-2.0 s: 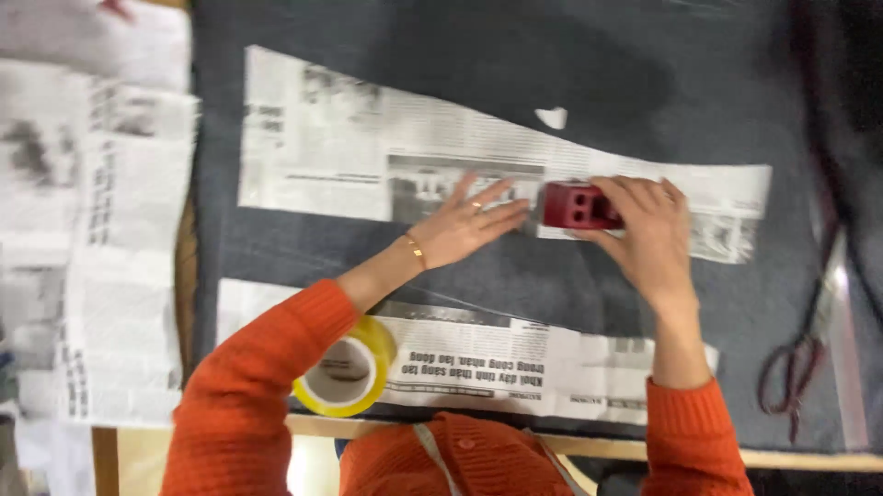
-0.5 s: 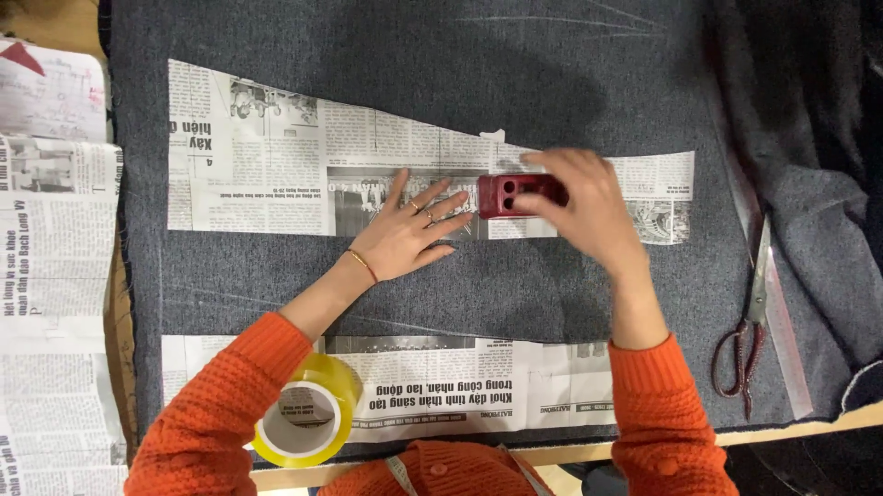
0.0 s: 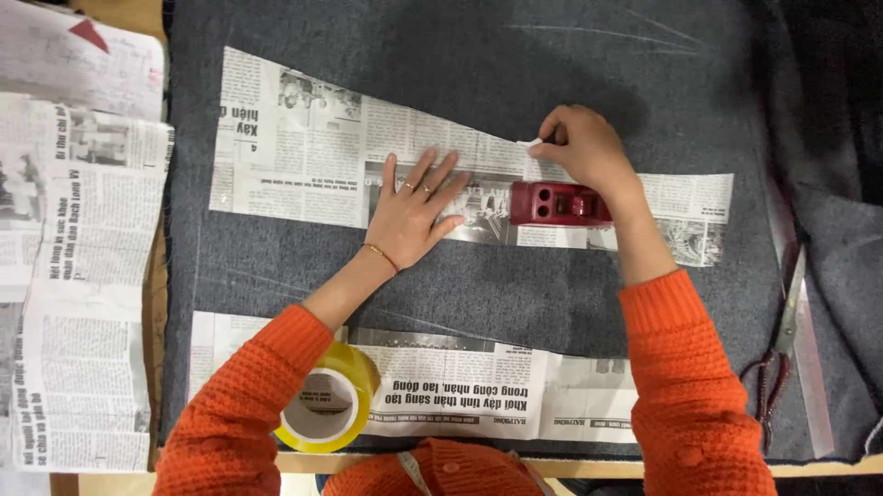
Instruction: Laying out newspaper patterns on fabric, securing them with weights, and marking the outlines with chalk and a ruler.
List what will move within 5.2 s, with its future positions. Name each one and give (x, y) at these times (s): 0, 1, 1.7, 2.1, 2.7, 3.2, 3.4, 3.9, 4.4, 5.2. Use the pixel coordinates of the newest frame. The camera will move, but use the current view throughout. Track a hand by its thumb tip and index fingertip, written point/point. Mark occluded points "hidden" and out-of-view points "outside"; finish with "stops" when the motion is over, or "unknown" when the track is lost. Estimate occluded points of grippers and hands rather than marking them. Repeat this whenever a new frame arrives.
tapered newspaper pattern piece: (444, 175) (452, 176) (447, 174) (430, 176) (423, 172) (447, 167) stops
white tailor's chalk: (534, 143) (553, 105) stops
left hand: (466, 217)/(469, 175) (263, 155)/(202, 124) (239, 162)/(207, 136) (227, 158)/(196, 135) (218, 163)/(188, 141) (302, 264)/(283, 222) (257, 272)/(242, 248) (198, 278)/(218, 251) (195, 272)/(217, 248) (187, 269)/(215, 247)
right hand: (532, 154)/(540, 139) (541, 247)/(551, 176) (544, 232)/(554, 179) (541, 232)/(557, 183) (608, 217)/(628, 185) (650, 249)/(665, 223) (647, 250)/(665, 224) stops

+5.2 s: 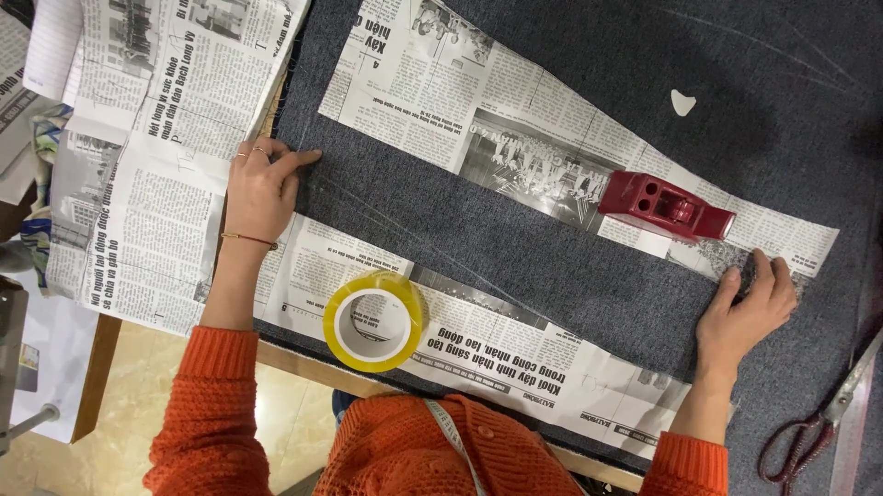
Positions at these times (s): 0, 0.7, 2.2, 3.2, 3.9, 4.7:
left hand: (283, 166)/(314, 152) (433, 182)/(440, 143) (411, 150)/(410, 152) (408, 156)/(406, 161) (370, 125)/(348, 115) (343, 101)/(315, 80)
right hand: (736, 271)/(757, 252) (653, 242)/(700, 194) (642, 238)/(677, 186) (638, 244)/(672, 194) (642, 245)/(675, 192) (639, 237)/(678, 189)

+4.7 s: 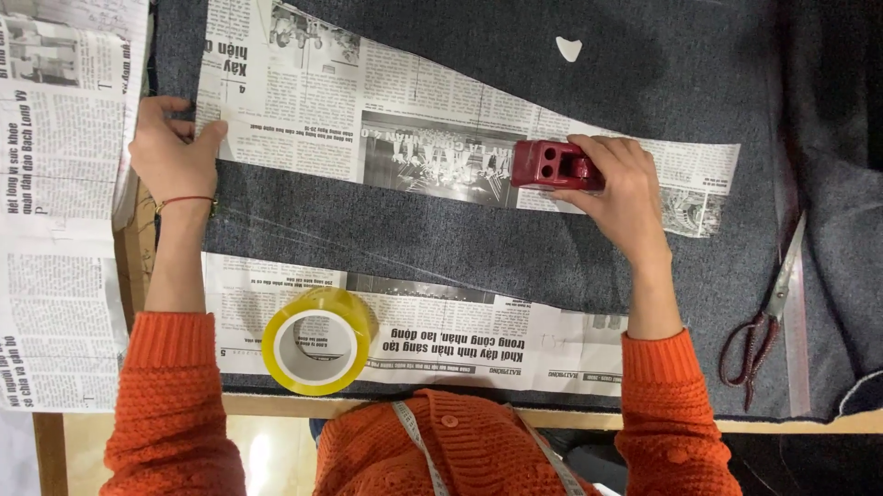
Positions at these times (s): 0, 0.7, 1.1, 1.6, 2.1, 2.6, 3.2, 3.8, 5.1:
white tailor's chalk: (568, 50) (568, 50) (574, 47) (788, 289) (785, 334) (800, 335) (879, 319) (684, 363) (716, 416)
long clear ruler with red edge: (793, 282) (793, 282) (793, 282) (793, 282) (780, 274) (773, 248) (803, 190) (692, 203) (714, 247)
left hand: (223, 124)/(182, 108) (214, 122)/(178, 105) (205, 145)/(179, 126) (363, 224)/(358, 200) (652, 293)/(669, 265) (708, 223)/(720, 182) (764, 189)/(781, 149) (710, 215)/(711, 174) (725, 223)/(738, 165)
right hand: (550, 194)/(573, 139) (578, 143)/(582, 113) (574, 58)/(590, 47) (781, 294)/(784, 298) (786, 339)/(790, 342) (802, 336)/(795, 335) (877, 325)/(864, 328) (690, 373)/(677, 376) (719, 425)/(707, 433)

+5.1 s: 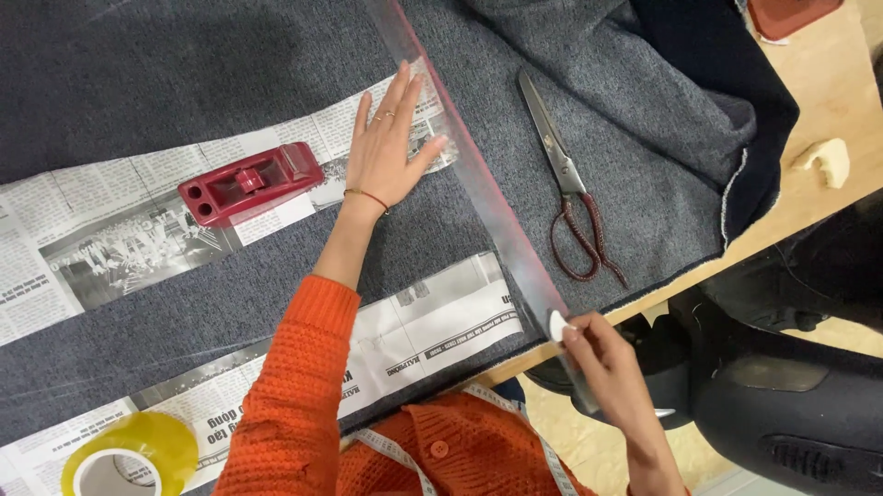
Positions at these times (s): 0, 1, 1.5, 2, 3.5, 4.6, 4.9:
white tailor's chalk: (557, 325) (487, 160) (478, 145) (475, 144) (472, 146) (472, 151) (452, 120)
long clear ruler with red edge: (466, 163) (447, 159) stops
left hand: (447, 137)/(420, 76) (459, 151)/(426, 79) (464, 148)/(424, 76) (457, 185)/(421, 79) (465, 176)/(421, 79) (462, 175)/(423, 79) (458, 180)/(422, 80)
right hand: (564, 333)/(559, 345) (496, 170)/(498, 182) (482, 155)/(479, 139) (480, 153)/(473, 138) (476, 158)/(470, 144) (475, 158)/(468, 148) (458, 128)/(459, 135)

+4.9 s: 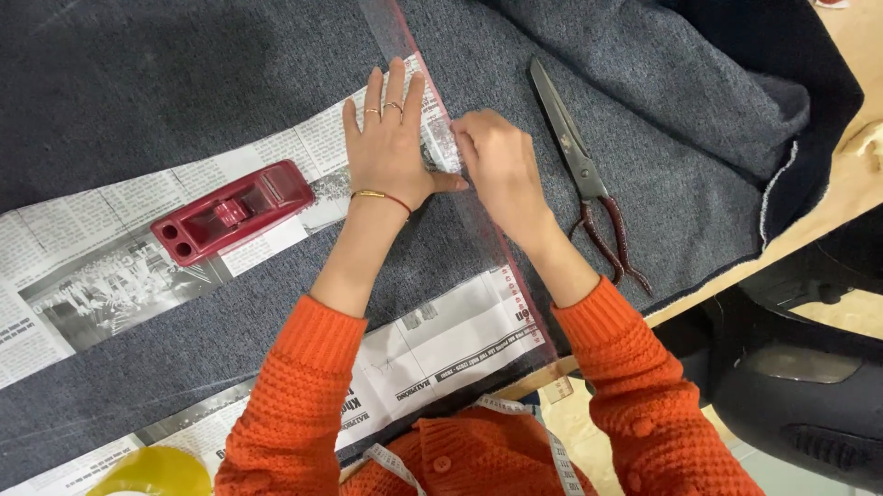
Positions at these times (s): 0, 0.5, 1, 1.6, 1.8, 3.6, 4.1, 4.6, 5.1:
white tailor's chalk: (454, 125) (469, 128) (447, 109) hidden hidden hidden (493, 68) (382, 42) (399, 43)
long clear ruler with red edge: (455, 165) (453, 163) (448, 158) (446, 152) (446, 155) (494, 12) stops
left hand: (463, 186)/(417, 74) (467, 186)/(418, 71) (465, 191)/(417, 75) (462, 193)/(418, 81) (465, 192)/(416, 77) (459, 115)/(427, 71) (471, 134)/(427, 81) stops
right hand: (461, 135)/(463, 142) (477, 142)/(467, 125) (459, 121)/(452, 124) (440, 87)/(432, 87) (433, 42)/(435, 61) unknown

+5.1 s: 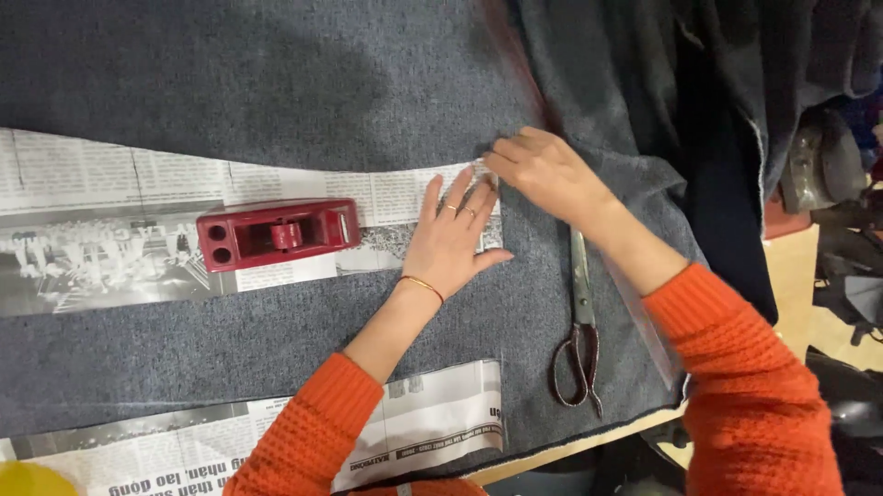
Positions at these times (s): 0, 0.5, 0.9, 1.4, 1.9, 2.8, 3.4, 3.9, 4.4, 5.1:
white tailor's chalk: (481, 163) (448, 163) (434, 167) (412, 163) (395, 163) (361, 164) (401, 171) (325, 167) (346, 152) (248, 155)
left hand: (516, 258)/(492, 193) (515, 258)/(493, 192) (515, 257)/(493, 194) (514, 258)/(495, 196) (516, 258)/(496, 197) (465, 246)/(441, 190) (461, 246)/(433, 188) (470, 247)/(447, 205) (463, 261)/(441, 203) (208, 201)/(231, 180)
right hand: (487, 166)/(501, 169) (454, 166)/(465, 170) (442, 174)/(458, 175) (421, 166)/(431, 171) (423, 177)/(431, 180) (370, 163)/(366, 169) (422, 160)/(422, 177) (344, 176)/(350, 177) (356, 155)/(348, 152) (254, 164)/(259, 170)

